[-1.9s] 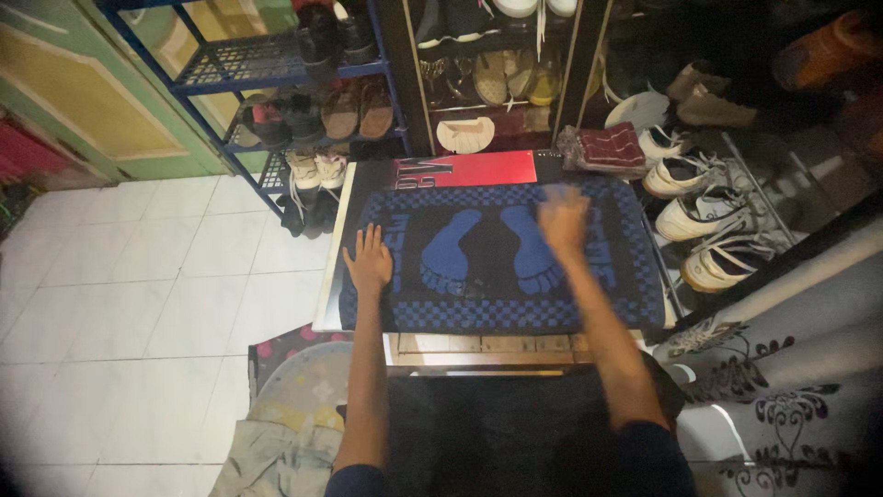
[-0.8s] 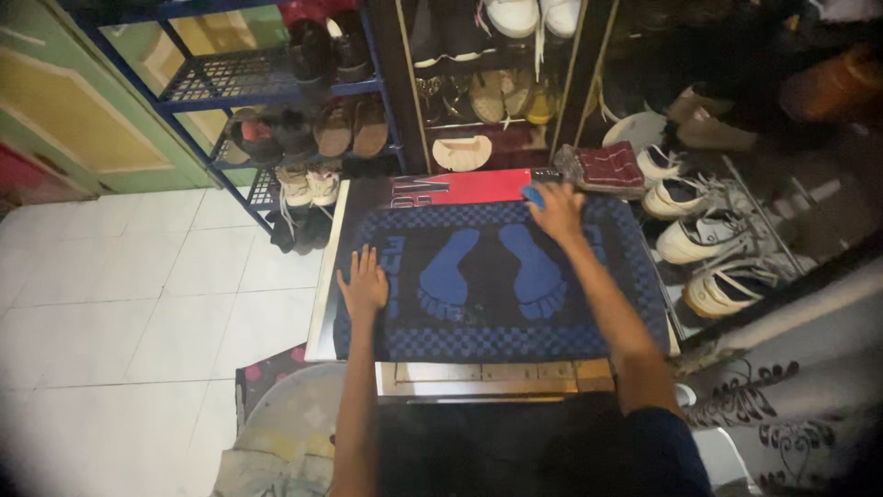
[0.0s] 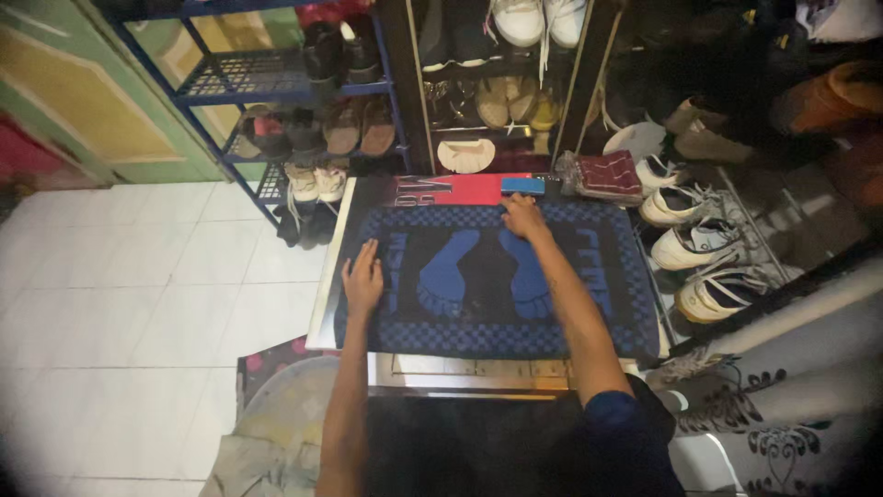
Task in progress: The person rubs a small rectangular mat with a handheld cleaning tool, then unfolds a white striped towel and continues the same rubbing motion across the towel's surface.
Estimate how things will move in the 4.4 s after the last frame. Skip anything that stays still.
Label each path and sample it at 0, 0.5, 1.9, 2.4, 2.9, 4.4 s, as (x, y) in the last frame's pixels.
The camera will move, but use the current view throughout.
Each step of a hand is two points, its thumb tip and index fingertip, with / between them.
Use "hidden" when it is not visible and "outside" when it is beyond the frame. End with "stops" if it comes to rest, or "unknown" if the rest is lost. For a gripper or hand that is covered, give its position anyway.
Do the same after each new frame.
blue and black footprint mat: (494, 279) (497, 283) (492, 210) (493, 182) (495, 159) (504, 305)
left hand: (379, 265)/(374, 246) (512, 367)/(517, 365) (215, 134)/(229, 147) unknown

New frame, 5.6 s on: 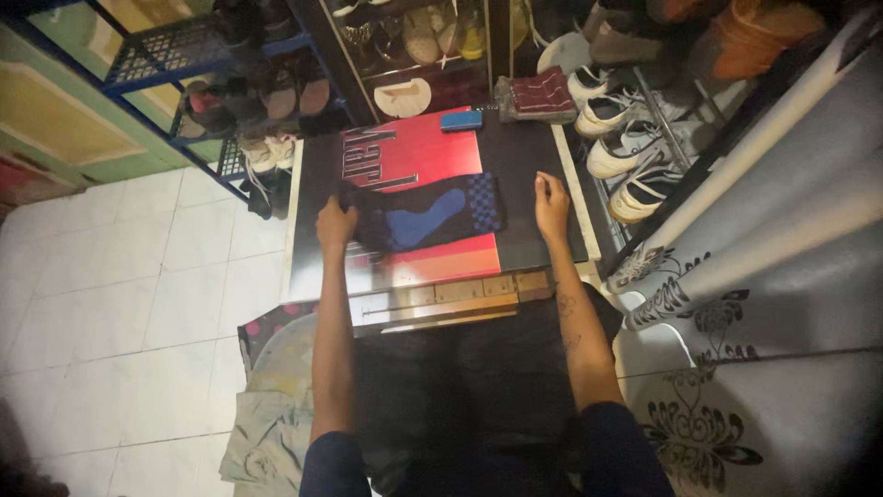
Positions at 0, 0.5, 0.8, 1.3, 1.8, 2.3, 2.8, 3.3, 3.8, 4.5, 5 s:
blue and black footprint mat: (421, 215) (470, 203) (464, 204) (476, 225) (513, 242) (543, 147) (537, 83) (539, 88) (537, 88) (529, 113) (529, 113)
left hand: (355, 206)/(341, 199) (466, 164)/(447, 163) (433, 209)/(417, 224) (446, 224)/(444, 221) (495, 255)/(489, 245) (400, 233)/(384, 225) (397, 234)/(381, 223) (396, 233)/(381, 224) (396, 234)/(380, 223) (394, 241)/(377, 231) (382, 247)/(379, 242)
right hand: (539, 179)/(540, 172) (552, 174)/(547, 168) (506, 201)/(516, 193) (514, 240)/(523, 232) (544, 258)/(517, 266) (546, 140)/(560, 125) (537, 92)/(563, 96) (536, 95)/(566, 107) (529, 102)/(558, 104) (494, 171)/(515, 155) (479, 237)/(486, 213)

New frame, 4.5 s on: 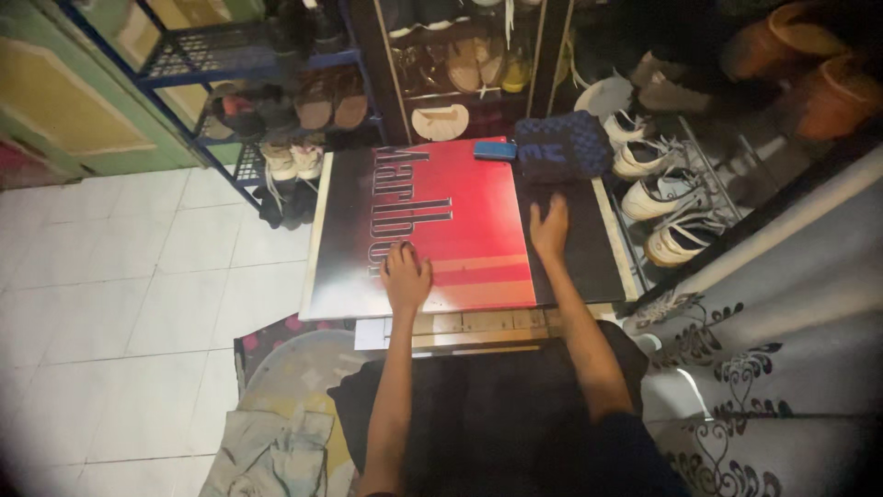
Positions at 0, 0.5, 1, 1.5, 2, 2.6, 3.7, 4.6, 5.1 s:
white striped towel: (269, 454) (269, 454) (269, 454) (269, 454) (269, 454) (269, 454) (269, 454) outside (232, 407)
left hand: (425, 258)/(409, 247) (411, 264)/(408, 258) (272, 409)/(275, 407) (302, 423)/(303, 424) (296, 422)/(295, 424) (302, 443)/(299, 445) (318, 487)/(310, 493) (188, 480)/(176, 478) (113, 408)/(104, 397)
right hand: (533, 200)/(555, 187) (512, 264)/(520, 241) (512, 263)/(522, 242) (515, 262)/(527, 239) (517, 264)/(529, 241) (516, 263)/(526, 239) (512, 270)/(520, 248) (497, 269)/(507, 250) (466, 287)/(473, 263)

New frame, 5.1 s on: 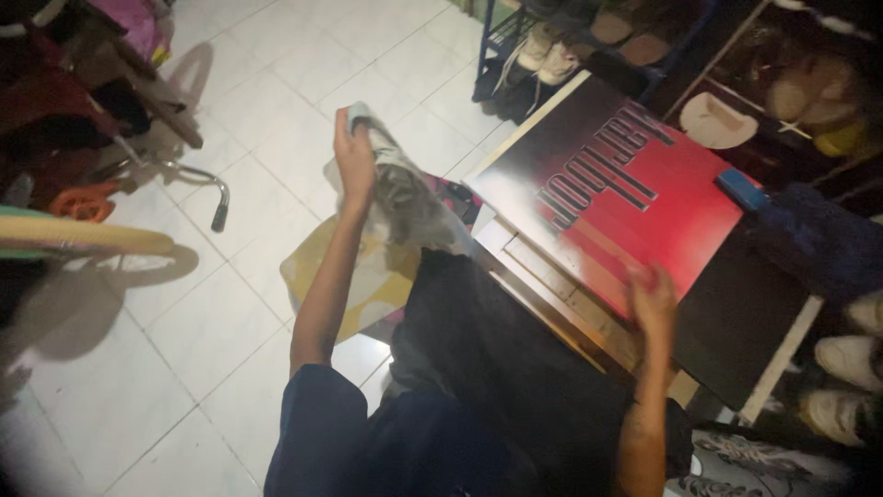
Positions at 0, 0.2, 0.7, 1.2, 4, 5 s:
white striped towel: (397, 193) (498, 185) (695, 247) (786, 227) outside (681, 262)
left hand: (359, 123)/(359, 111) (459, 88)/(465, 80) (691, 68)/(665, 58) (775, 118)/(765, 47) outside (486, 233)/(506, 229)
right hand: (630, 271)/(652, 259) (546, 240)/(586, 194) (772, 238)/(766, 195) outside outside (713, 427)/(705, 409)

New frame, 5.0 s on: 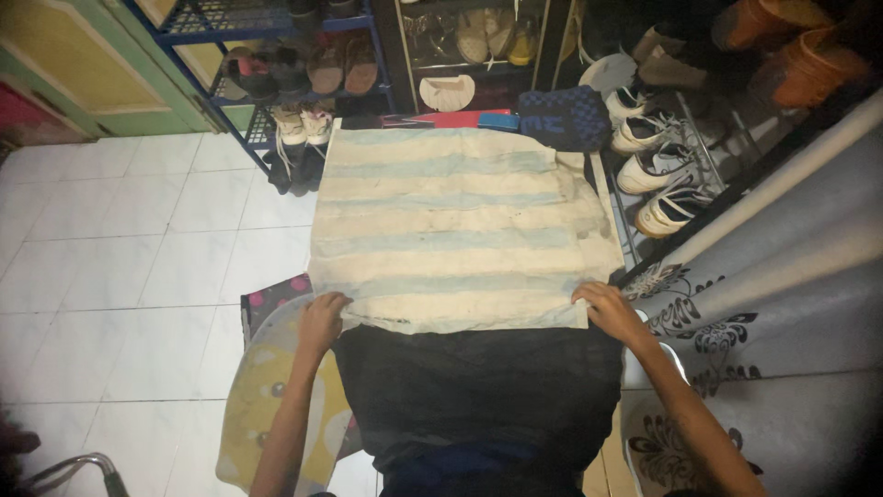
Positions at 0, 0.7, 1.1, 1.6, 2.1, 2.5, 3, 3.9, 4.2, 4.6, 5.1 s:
white striped towel: (458, 228) (457, 228) (459, 225) (460, 227) (444, 231) (430, 165) (398, 123) (450, 259) (450, 225) (461, 206) (464, 209)
left hand: (336, 317)/(347, 300) (334, 189)/(326, 184) (350, 152)/(333, 152) (368, 141)/(365, 126) (306, 135)/(301, 122) (176, 17)/outside (111, 123)/(96, 103) (255, 353)/(255, 340) (283, 211)/(281, 205) (393, 219)/(387, 201) (399, 263)/(404, 257)
right hand: (591, 305)/(576, 298) (541, 183)/(578, 144) (548, 170)/(557, 159) (557, 168)/(565, 160) (561, 155)/(570, 155) (606, 42)/(611, 36) (653, 144)/(663, 130) (605, 310)/(603, 302) (603, 188)/(607, 184) (575, 212)/(581, 192) (581, 247)/(584, 243)

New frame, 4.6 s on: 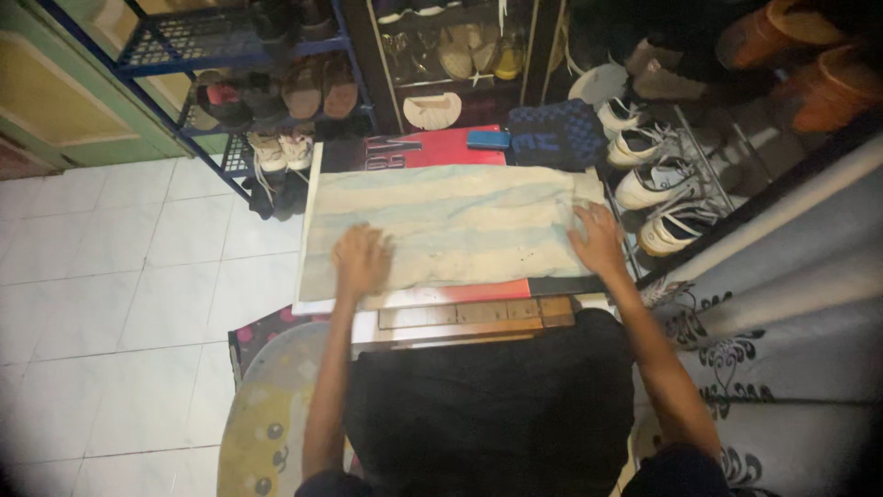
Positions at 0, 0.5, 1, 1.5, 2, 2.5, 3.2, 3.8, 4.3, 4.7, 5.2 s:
small blue cleaning brush: (487, 139) (487, 139) (487, 139) (487, 139) (456, 155) (514, 207) (441, 234) (562, 242) (397, 260) (509, 228) (421, 230)
left hand: (381, 250)/(373, 231) (391, 298)/(396, 292) (385, 249)/(373, 230) (375, 247)/(365, 229) (371, 247)/(361, 229) (369, 249)/(360, 231) (349, 266)/(350, 250) (336, 267)/(332, 246) stops
right hand: (572, 232)/(577, 211) (581, 272)/(585, 266) (514, 233)/(517, 204) (509, 187)/(507, 179) (454, 164)/(452, 140) (505, 220)/(510, 192) (446, 247)/(449, 243) (556, 259)/(558, 238) (404, 273)/(403, 255) (501, 236)/(505, 233) (424, 247)/(425, 241)

